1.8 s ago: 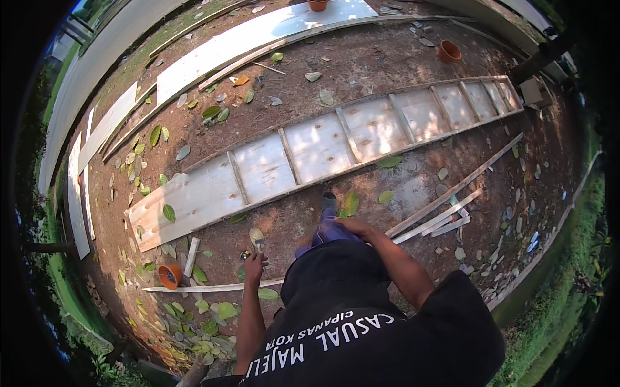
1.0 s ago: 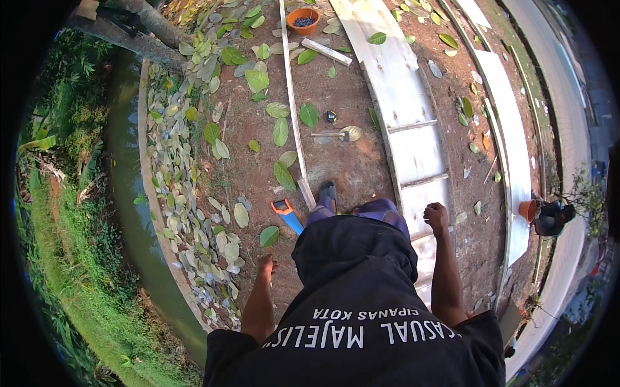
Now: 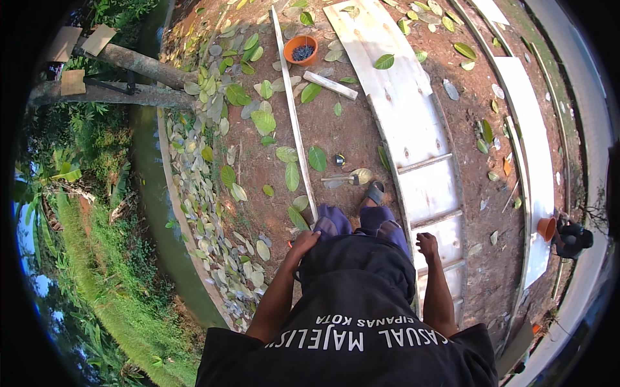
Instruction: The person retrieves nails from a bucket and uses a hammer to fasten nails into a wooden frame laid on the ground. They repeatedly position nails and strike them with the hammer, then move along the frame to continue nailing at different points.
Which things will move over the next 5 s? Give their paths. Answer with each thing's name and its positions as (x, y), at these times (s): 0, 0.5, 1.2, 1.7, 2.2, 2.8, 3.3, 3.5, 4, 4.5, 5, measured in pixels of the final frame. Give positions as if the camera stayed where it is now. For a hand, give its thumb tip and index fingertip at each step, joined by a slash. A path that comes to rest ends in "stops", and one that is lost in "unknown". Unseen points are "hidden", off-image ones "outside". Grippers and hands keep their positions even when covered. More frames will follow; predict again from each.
orange bucket of nails: (301, 51) (301, 51) (308, 51) (313, 56) (342, 100) (344, 128) stops
left hand: (321, 233)/(315, 241) (316, 135)/(312, 143) (313, 43)/(308, 48) (305, 44)/(301, 48) (332, 99)/(320, 101) (330, 113)/(321, 116) (351, 119)/(347, 119) (350, 128)/(349, 127) (348, 126)/(346, 127) (324, 127)/(322, 128) (334, 129)/(334, 128)
right hand: (418, 235)/(417, 236) (408, 202)/(405, 206) (293, 188)/(296, 205) (290, 190)/(293, 205) (296, 189)/(302, 211) (305, 198)/(308, 213) (307, 198)/(310, 213) (304, 200)/(307, 215) stops

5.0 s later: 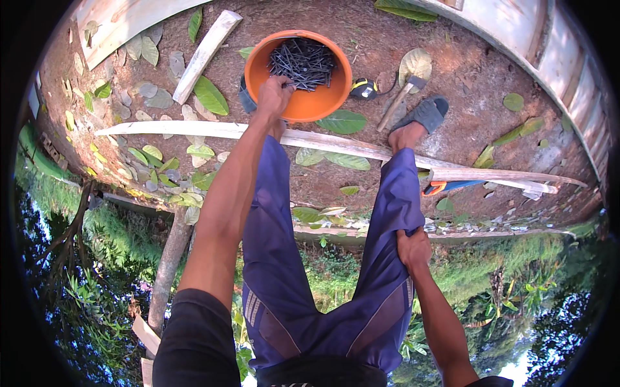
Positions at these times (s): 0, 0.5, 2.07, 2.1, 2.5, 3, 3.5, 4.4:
handful of nails: (288, 85) (303, 79) hidden hidden (307, 97) (305, 97) (306, 106) (318, 89)
left hand: (293, 88)/(291, 83) (312, 78)/(309, 75) (296, 98)/(291, 96) (296, 97)/(291, 95) (304, 91)/(298, 86) (305, 86)/(294, 82) (305, 103)/(310, 88) (313, 70)/(317, 78)

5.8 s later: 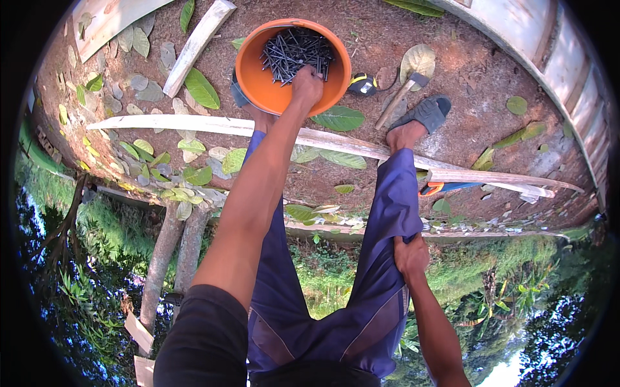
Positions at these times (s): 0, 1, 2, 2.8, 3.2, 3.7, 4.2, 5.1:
wooden-handled hammer: (400, 99) (400, 99) (400, 99) (400, 99) (400, 99) (400, 99) (400, 99) (467, 156)
handful of nails: (318, 76) (293, 61) (301, 104) (287, 143) (276, 157) (258, 136) (285, 141) (430, 203)
left hand: (320, 75)/(316, 73) (309, 47)/(305, 55) (308, 104)/(307, 119) (297, 144)/(303, 154) (277, 149)/(281, 168) (261, 128)/(270, 127) (298, 137)/(297, 144) (435, 210)/(427, 206)
right hand: (398, 233)/(417, 232) (397, 234)/(418, 233) (388, 224)/(409, 209) (294, 138)/(294, 130) (301, 43)/(314, 54) (304, 77)/(306, 87) (330, 141)/(330, 144) (451, 162)/(449, 163)

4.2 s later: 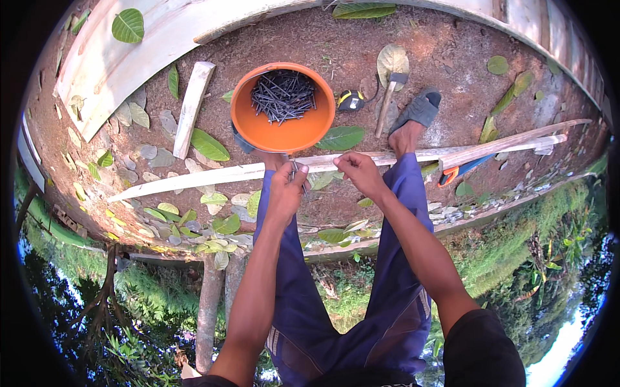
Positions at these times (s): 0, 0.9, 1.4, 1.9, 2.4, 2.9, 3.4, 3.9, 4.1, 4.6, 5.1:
wooden-handled hammer: (388, 102) (469, 136) (520, 179) (565, 135) (575, 121) hidden hidden hidden hidden hidden hidden
handful of nails: (296, 174) (445, 191) (552, 103) (582, 84) hidden hidden hidden hidden hidden hidden hidden
left hand: (307, 168)/(308, 174) (451, 196)/(443, 195) (555, 102)/(551, 106) (584, 84)/(582, 88) unknown
right hand: (337, 163)/(339, 165) (455, 147)/(454, 148) (506, 180)/(503, 182) (550, 138)/(547, 139) (561, 124)/(559, 129) unknown

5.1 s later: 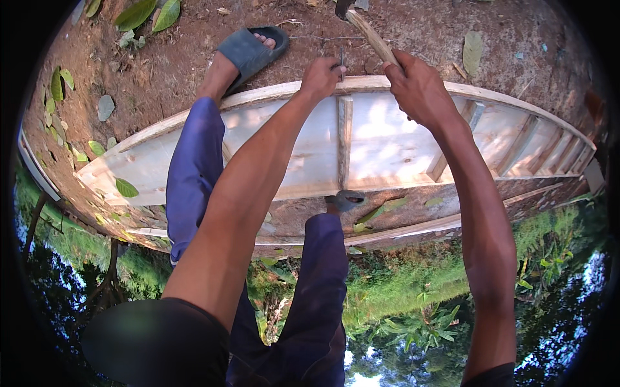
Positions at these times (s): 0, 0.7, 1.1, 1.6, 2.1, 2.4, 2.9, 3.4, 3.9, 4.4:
wooden-handled hammer: (377, 44) (391, 21) (378, 50) (367, 57) (372, 58) (383, 41) (405, 7) (376, 39) (368, 83) (371, 57)
left hand: (344, 70)/(341, 71) (343, 71)/(339, 71) (334, 80)/(324, 77) (351, 116)/(334, 119) (352, 113)/(339, 119) (351, 113)/(338, 120) (353, 116)/(339, 123) (352, 115)/(341, 121) (350, 113)/(337, 119) (349, 115)/(335, 120)
right hand: (391, 66)/(392, 73) (394, 26)/(409, 49) (388, 67)/(396, 97) (380, 64)/(399, 92) (384, 68)/(401, 91) outside/(413, 19) (392, 20)/(406, 47) (379, 61)/(395, 82) (376, 90)/(394, 103) (373, 73)/(394, 91)

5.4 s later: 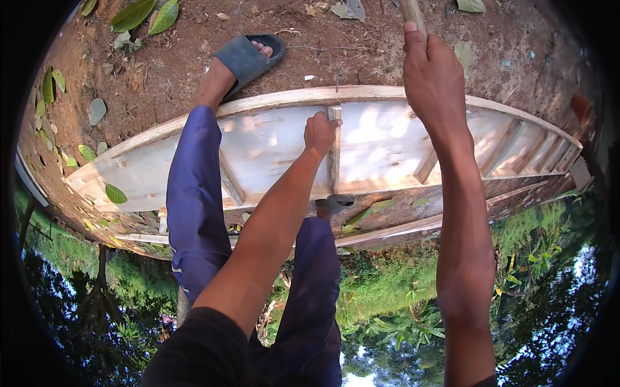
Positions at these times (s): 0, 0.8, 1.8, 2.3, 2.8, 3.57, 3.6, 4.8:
wooden-handled hammer: (413, 17) (368, 88) (371, 62) (426, 38) outside (371, 76) (381, 46) (374, 68)
left hand: (341, 122)/(327, 126) (343, 121)/(326, 125) (342, 123)/(322, 129) (345, 163)/(328, 161) (340, 247)/(341, 234) (342, 254)/(342, 247) (339, 254)/(339, 248) (339, 249)/(341, 244)
right hand: (407, 24)/(413, 61) (373, 103)/(388, 116) (383, 84)/(391, 109) (429, 64)/(429, 90) (420, 12)/(419, 47) (381, 101)/(391, 120) (386, 80)/(394, 105) (379, 99)/(389, 117)

